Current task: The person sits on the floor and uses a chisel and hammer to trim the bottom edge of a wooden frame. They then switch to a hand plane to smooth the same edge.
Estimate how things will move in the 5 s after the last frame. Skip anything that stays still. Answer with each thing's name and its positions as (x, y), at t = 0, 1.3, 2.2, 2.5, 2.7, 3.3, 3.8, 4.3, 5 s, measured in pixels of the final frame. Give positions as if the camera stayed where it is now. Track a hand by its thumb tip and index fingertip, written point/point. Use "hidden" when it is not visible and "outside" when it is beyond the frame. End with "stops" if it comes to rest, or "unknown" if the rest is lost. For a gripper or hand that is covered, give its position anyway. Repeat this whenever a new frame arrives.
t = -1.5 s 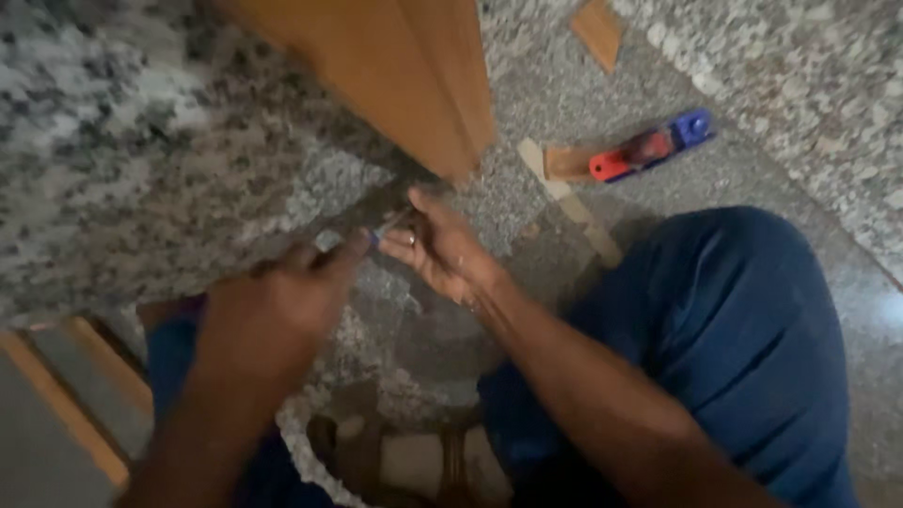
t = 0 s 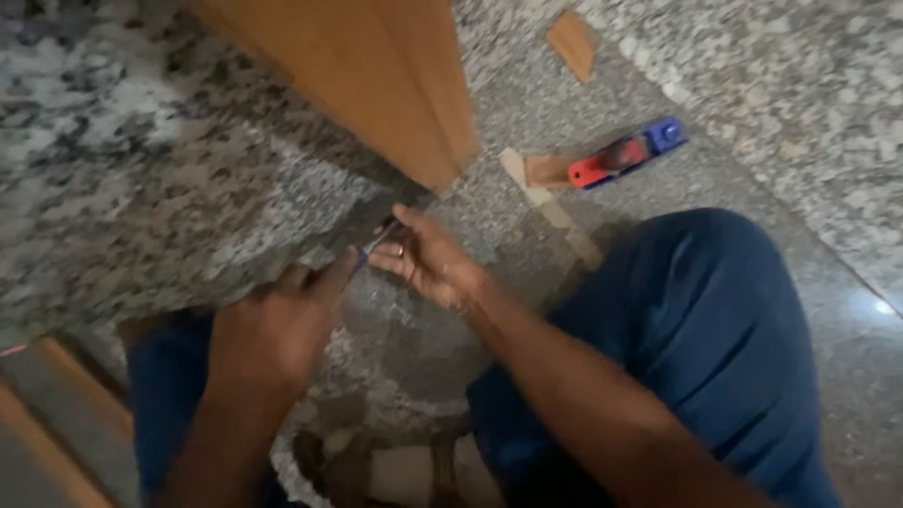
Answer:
chisel with blue collar: (363, 255) (376, 226) (395, 220) (392, 222) (389, 226) (384, 219) (392, 222) (378, 227) (357, 279)
left hand: (332, 303)/(348, 245) (356, 272)/(380, 209) (364, 258)/(367, 232) (353, 262)/(357, 231) (358, 254)/(369, 220) (360, 264)/(374, 229) (360, 242)/(367, 219) (336, 255)/(356, 221) (334, 337)/(331, 288)
right hand: (400, 204)/(389, 219) (409, 213)/(385, 222) (416, 207)/(383, 215) (416, 208)/(386, 215) (416, 208)/(388, 217) (411, 211)/(386, 219) (416, 210)/(387, 212) (414, 207)/(394, 215) (433, 211)/(423, 226)

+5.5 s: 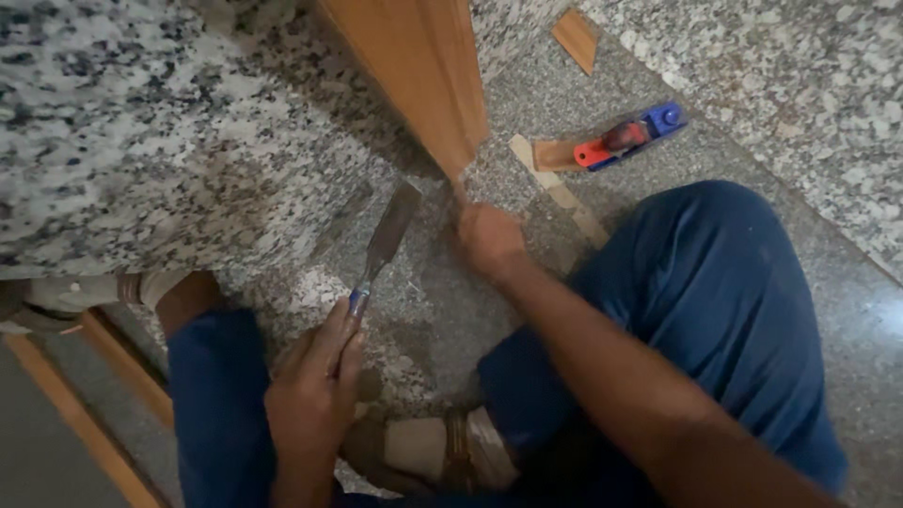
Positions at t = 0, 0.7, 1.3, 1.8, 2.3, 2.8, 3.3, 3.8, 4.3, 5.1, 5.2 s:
chisel with blue collar: (361, 292) (353, 290) (362, 214) (367, 218) (394, 209) (404, 213) (382, 225) (329, 345) (360, 336) (378, 326) (365, 308)
left hand: (354, 339)/(339, 302) (347, 333)/(337, 294) (303, 273)/(327, 228) (319, 273)/(336, 222) (353, 256)/(355, 227) (369, 241)/(371, 226) (336, 268)/(359, 217) (305, 384)/(278, 369) (346, 355)/(323, 344) (371, 370)/(353, 327) (361, 372)/(350, 314)
right hand: (458, 225)/(461, 210) (419, 248)/(454, 193) (407, 185)/(377, 201) (410, 195)/(382, 207) (422, 184)/(396, 197) (429, 189)/(406, 205) (455, 189)/(424, 204) (426, 209)/(447, 188) (421, 200)/(453, 171) (450, 211)/(477, 169) (446, 216)/(453, 173)

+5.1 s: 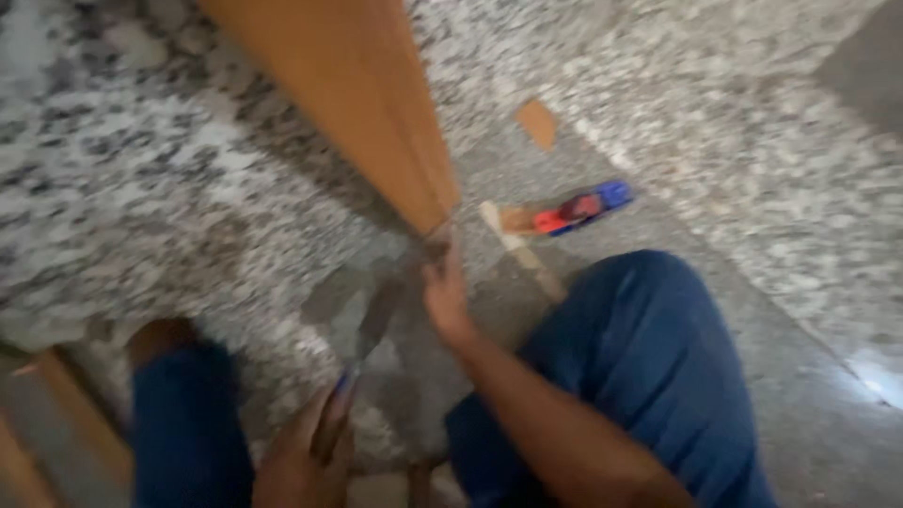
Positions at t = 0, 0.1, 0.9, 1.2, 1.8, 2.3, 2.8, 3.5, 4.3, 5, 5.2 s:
chisel with blue collar: (348, 375) (336, 357) (390, 258) (381, 260) (386, 261) (382, 246) (406, 240) (363, 258) (371, 256) (303, 293) (249, 338)
left hand: (338, 420)/(324, 375) (327, 422)/(321, 363) (354, 304)/(373, 262) (365, 291)/(374, 263) (365, 299)/(368, 283) (343, 278)/(342, 267) (374, 290)/(367, 289) (324, 284)/(342, 252) (311, 320)/(317, 284) (237, 363)/(278, 300) (207, 393)/(239, 326)
right hand: (426, 265)/(452, 228) (421, 269)/(430, 230) (412, 233)/(377, 248) (405, 244)/(370, 256) (402, 249)/(368, 253) (399, 240)/(369, 252) (401, 243)/(372, 243) (439, 227)/(434, 268) (414, 237)/(384, 248) (405, 269)/(435, 249) (360, 286)/(417, 238)

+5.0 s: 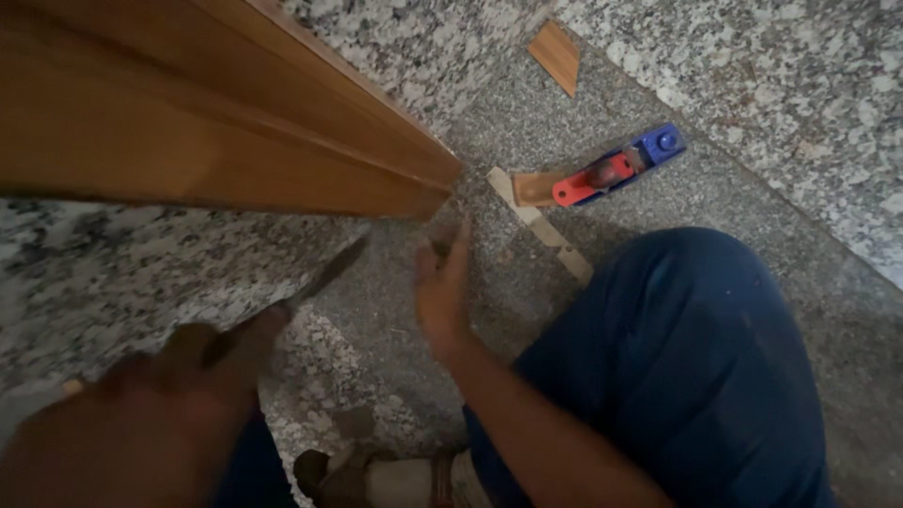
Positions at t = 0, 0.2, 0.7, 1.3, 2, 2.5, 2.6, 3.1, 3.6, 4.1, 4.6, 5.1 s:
chisel with blue collar: (289, 305) (245, 354) (332, 281) (375, 260) (378, 255) (395, 241) (396, 240) (304, 321) (364, 375) (380, 344) (352, 328) (325, 349)
left hand: (225, 394)/(266, 314) (207, 419)/(236, 340) (278, 369)/(303, 293) (344, 315)/(349, 283) (342, 307)/(348, 294) (371, 288)/(377, 266) (366, 309)/(373, 298) (258, 403)/(273, 349) (360, 422)/(341, 401) (393, 379)/(383, 362) (376, 346)/(360, 337) (387, 306)/(356, 292)
right hand: (413, 247)/(446, 218) (367, 270)/(423, 210) (397, 253)/(359, 267) (411, 225)/(388, 241) (407, 221)/(396, 248) (418, 219)/(389, 226) (418, 218)/(388, 223) (420, 246)/(438, 218) (411, 268)/(420, 222) (366, 268)/(410, 203) (552, 159)/(566, 134) (602, 129)/(618, 125)

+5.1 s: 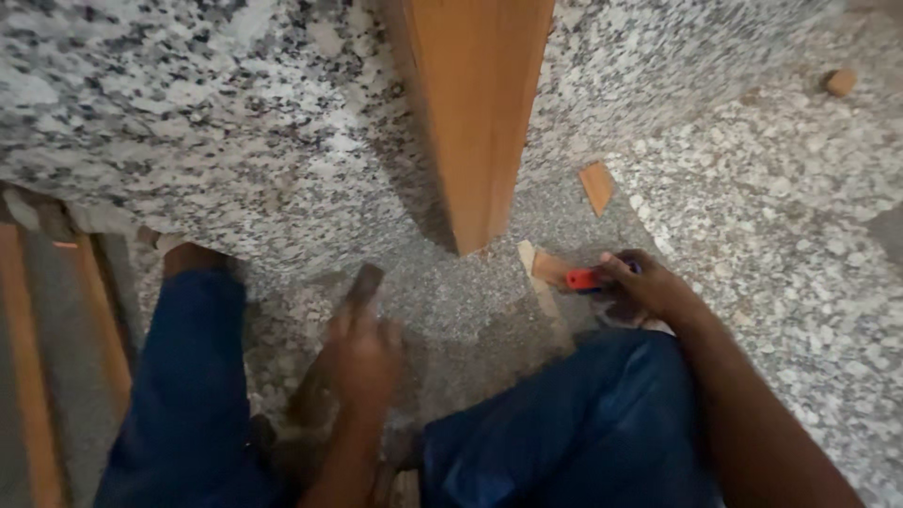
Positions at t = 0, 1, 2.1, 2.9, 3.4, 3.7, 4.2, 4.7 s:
chisel with blue collar: (339, 327) (324, 339) stops
red and blue hand plane: (604, 275) (466, 251) (457, 234) (420, 53) (427, 132) hidden hidden (449, 161)
left hand: (391, 320)/(369, 297) (477, 288)/(444, 241) (463, 226)/(461, 198) (466, 69)/(479, 20) (456, 135)/(438, 88) outside outside (468, 153)/(365, 129)
right hand: (605, 257)/(612, 261) (459, 274)/(475, 220) (445, 251)/(482, 207) (445, 124)/(489, 41) (434, 173)/(492, 86) outside (699, 324)/(704, 316) (753, 276)/(740, 279)

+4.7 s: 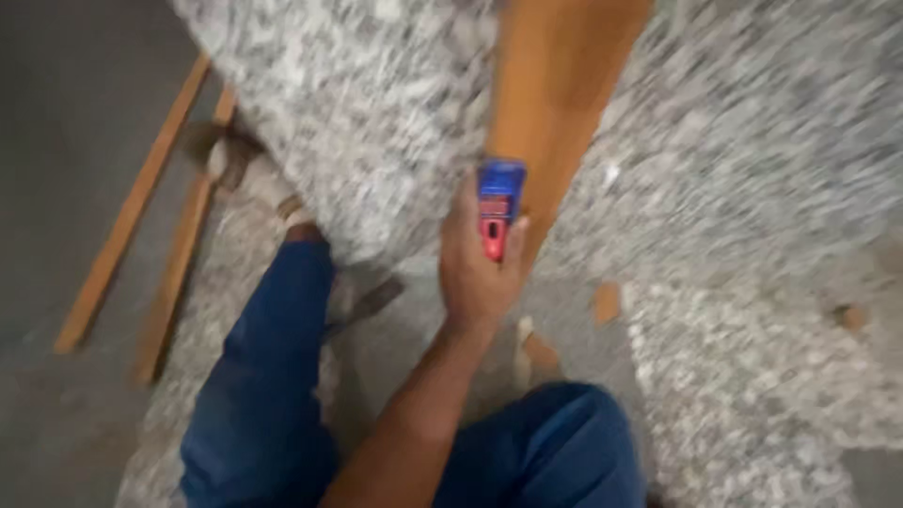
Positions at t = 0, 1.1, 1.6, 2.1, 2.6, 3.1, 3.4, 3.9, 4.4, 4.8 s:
red and blue hand plane: (497, 207) (500, 215) (494, 260) (490, 265) (491, 279) (494, 291) (497, 269) (535, 143) (531, 158) (482, 269)
left hand: (516, 226)/(457, 180) (500, 215)/(468, 174) (522, 264)/(471, 225) (499, 272)/(469, 238) (512, 276)/(472, 247) (516, 292)/(477, 259) (508, 276)/(471, 239) (531, 196)/(473, 101) (553, 194)/(487, 101) (510, 251)/(461, 214)
right hand: (730, 464)/(719, 463) (491, 221)/(531, 215) (475, 286)/(523, 255) (500, 255)/(511, 256) (505, 264)/(515, 261) (506, 270)/(517, 265) (519, 254)/(529, 243) (582, 111)/(585, 135) (580, 120)/(587, 135) (489, 236)/(500, 230)

